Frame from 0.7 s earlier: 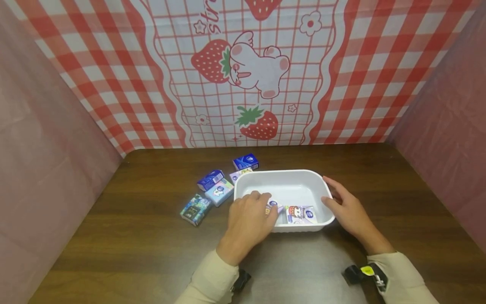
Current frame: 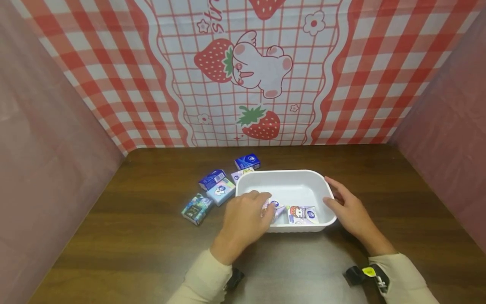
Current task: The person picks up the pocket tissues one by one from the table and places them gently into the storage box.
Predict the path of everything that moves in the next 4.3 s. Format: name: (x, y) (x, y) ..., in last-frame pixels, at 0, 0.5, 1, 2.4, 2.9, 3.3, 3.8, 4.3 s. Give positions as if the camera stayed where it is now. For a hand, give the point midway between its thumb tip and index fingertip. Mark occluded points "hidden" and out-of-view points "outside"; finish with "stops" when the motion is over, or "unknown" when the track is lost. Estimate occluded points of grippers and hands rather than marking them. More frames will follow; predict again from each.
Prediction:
left hand: (276, 200) (264, 197) (256, 193) (234, 187) (228, 182) (223, 181) (218, 179) (215, 177)

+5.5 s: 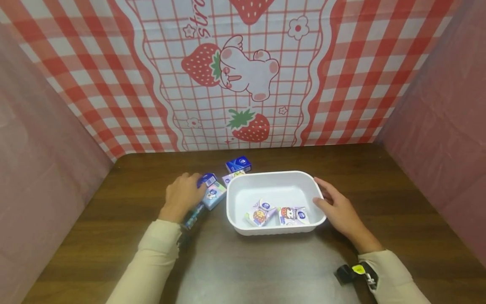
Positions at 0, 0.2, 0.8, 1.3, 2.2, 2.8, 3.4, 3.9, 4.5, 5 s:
left hand: (208, 179) (209, 179) (210, 179) (210, 180) (210, 180) (210, 180) (207, 180) (207, 177) (212, 176) (217, 175)

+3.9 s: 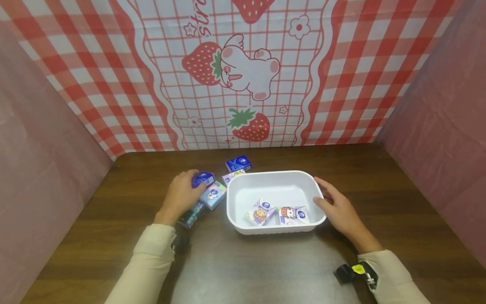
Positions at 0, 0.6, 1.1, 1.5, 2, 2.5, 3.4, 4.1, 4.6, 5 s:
dark blue tissue pack: (202, 179) (206, 176) (211, 175) (216, 174) (224, 175) (238, 175) (267, 184) (276, 187) (282, 187) (285, 188)
left hand: (207, 177) (213, 175) (217, 174) (222, 173) (231, 172) (244, 173) (272, 184) (280, 186) (286, 185) (290, 186)

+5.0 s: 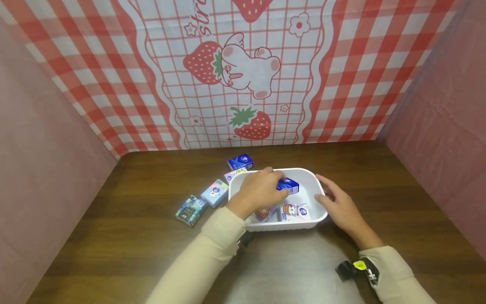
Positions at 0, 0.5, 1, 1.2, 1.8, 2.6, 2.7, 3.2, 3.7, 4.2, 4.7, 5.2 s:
dark blue tissue pack: (286, 186) (291, 186) (295, 186) (296, 186) (299, 187) (298, 193) (299, 194) (301, 195) (300, 198) (300, 198) (300, 199) (294, 200)
left hand: (291, 184) (295, 185) (298, 185) (299, 184) (301, 184) (303, 183) (304, 183) (308, 184) stops

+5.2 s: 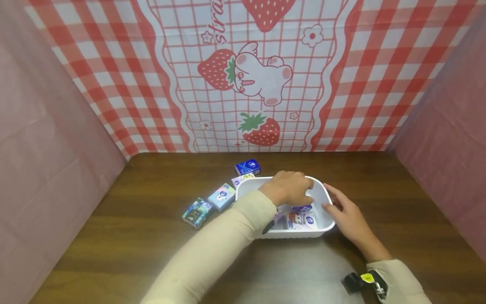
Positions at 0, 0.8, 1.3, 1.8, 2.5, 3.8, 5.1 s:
dark blue tissue pack: (302, 207) (290, 201) stops
left hand: (317, 194) (309, 188) (293, 179) (278, 178) (258, 175) (230, 184) (215, 198)

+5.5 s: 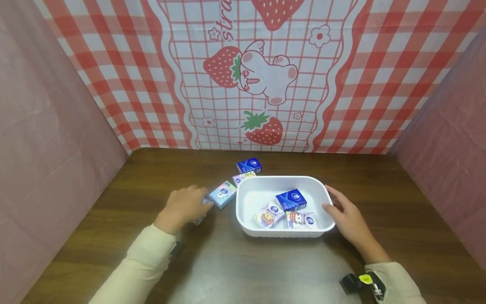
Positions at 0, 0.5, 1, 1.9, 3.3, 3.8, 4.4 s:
dark teal patterned tissue pack: (201, 215) (201, 215) (205, 205) (206, 206) (201, 200) (203, 197) (206, 192)
left hand: (215, 199) (215, 200) (214, 203) (212, 205) (208, 196) (210, 193) (214, 189)

